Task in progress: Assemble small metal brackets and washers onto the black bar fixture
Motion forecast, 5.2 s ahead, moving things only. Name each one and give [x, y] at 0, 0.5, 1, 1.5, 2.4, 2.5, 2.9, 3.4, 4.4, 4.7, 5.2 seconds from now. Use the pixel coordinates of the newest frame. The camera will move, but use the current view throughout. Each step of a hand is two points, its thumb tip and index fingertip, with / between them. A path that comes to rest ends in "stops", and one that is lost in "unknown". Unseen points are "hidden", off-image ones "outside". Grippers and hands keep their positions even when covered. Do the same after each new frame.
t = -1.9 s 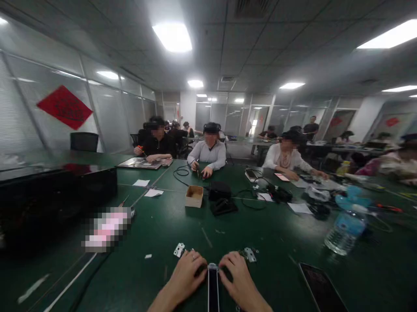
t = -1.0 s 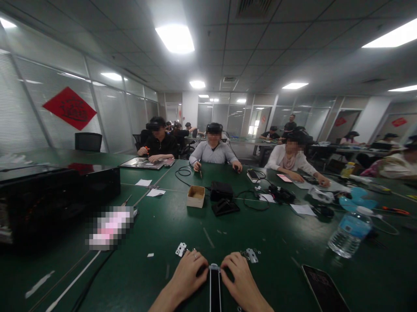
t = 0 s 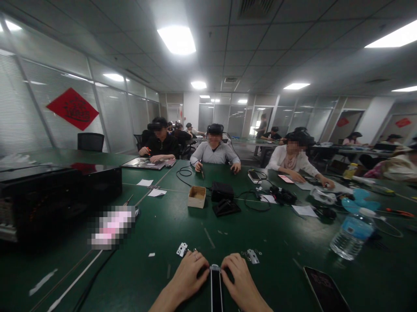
black bar fixture with silver frame: [216, 290] [216, 290] [216, 291] [217, 292] [215, 290] [215, 289] [215, 283] [213, 272] [215, 286] [215, 290] [210, 288]
right hand: [225, 270]/[222, 272] [225, 270]/[221, 273] [226, 267]/[223, 267] [249, 256]/[245, 251] [230, 265]/[224, 267] [230, 266]/[224, 268] [228, 268]/[222, 265] [224, 270]/[221, 268] [223, 263]/[219, 269] [225, 265]/[219, 269] [225, 267]/[219, 274]

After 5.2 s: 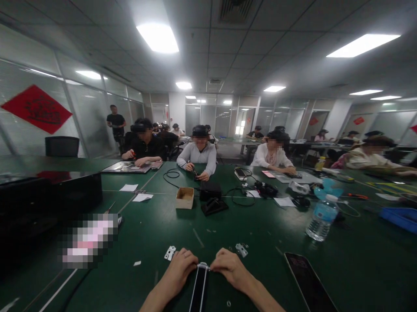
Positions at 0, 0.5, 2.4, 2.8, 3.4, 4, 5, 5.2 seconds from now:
black bar fixture with silver frame: [199, 289] [198, 289] [199, 293] [200, 295] [199, 296] [202, 297] [199, 289] [200, 291]

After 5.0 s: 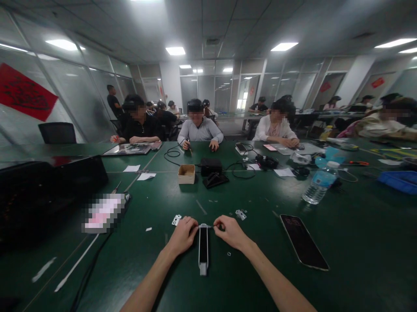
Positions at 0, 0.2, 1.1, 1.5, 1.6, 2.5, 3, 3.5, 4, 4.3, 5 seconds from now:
right hand: [217, 228]/[214, 228] [213, 228]/[211, 228] [215, 226]/[211, 224] [253, 209]/[248, 207] [252, 210]/[248, 209] [231, 215]/[228, 216] [217, 225]/[213, 226] [217, 227]/[212, 227] stops

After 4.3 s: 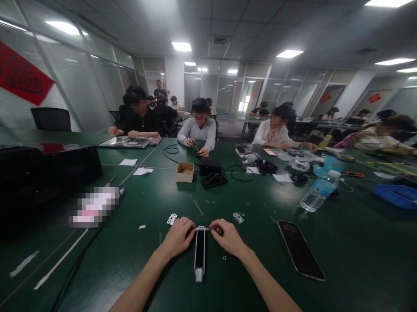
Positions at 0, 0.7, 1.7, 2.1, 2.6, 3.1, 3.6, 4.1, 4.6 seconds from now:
black bar fixture with silver frame: [200, 250] [200, 251] [200, 251] [199, 251] [195, 249] [190, 248] [189, 249] [190, 251] [188, 253]
right hand: [213, 231]/[209, 230] [212, 231]/[208, 229] [212, 230]/[208, 229] [212, 230]/[208, 229] [208, 230]/[207, 233] [211, 233]/[205, 241] [205, 236]/[206, 233] [204, 236]/[207, 233] [202, 234]/[204, 233]

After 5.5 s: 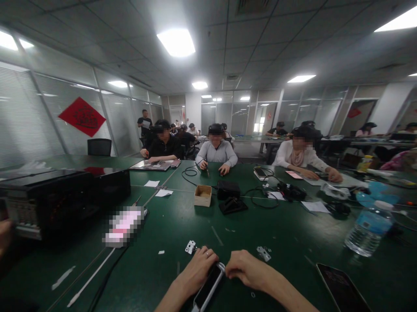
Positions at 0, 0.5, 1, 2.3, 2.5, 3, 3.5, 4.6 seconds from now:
black bar fixture with silver frame: [208, 288] [210, 291] [206, 289] [206, 292] [206, 290] [208, 288] [207, 287] [218, 284]
left hand: [213, 264]/[219, 268] [215, 261]/[218, 266] [212, 262]/[220, 263] [208, 268]/[218, 268] [207, 268]/[218, 268] [208, 268]/[218, 269] [207, 266]/[216, 261] [211, 257]/[218, 257]
right hand: [233, 275]/[228, 284] [233, 277]/[228, 282] [226, 271]/[221, 273] [225, 269]/[219, 273] [227, 272]/[220, 277] [224, 268]/[218, 271] [219, 260]/[218, 262] [227, 263]/[223, 255]

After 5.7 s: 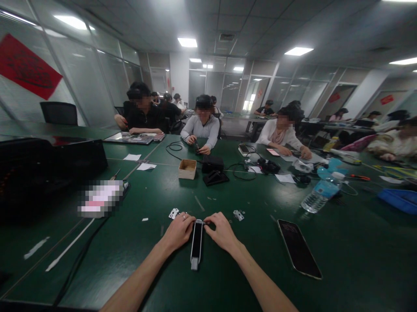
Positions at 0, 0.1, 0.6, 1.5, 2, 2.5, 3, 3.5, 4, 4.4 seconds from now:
right hand: [206, 225]/[203, 223] [206, 226]/[203, 223] [205, 225]/[203, 223] [248, 209]/[244, 207] [242, 212]/[241, 212] [239, 210]/[239, 210] [240, 211]/[241, 214] [236, 217]/[235, 217] [231, 216]/[232, 218] [210, 223]/[208, 224]

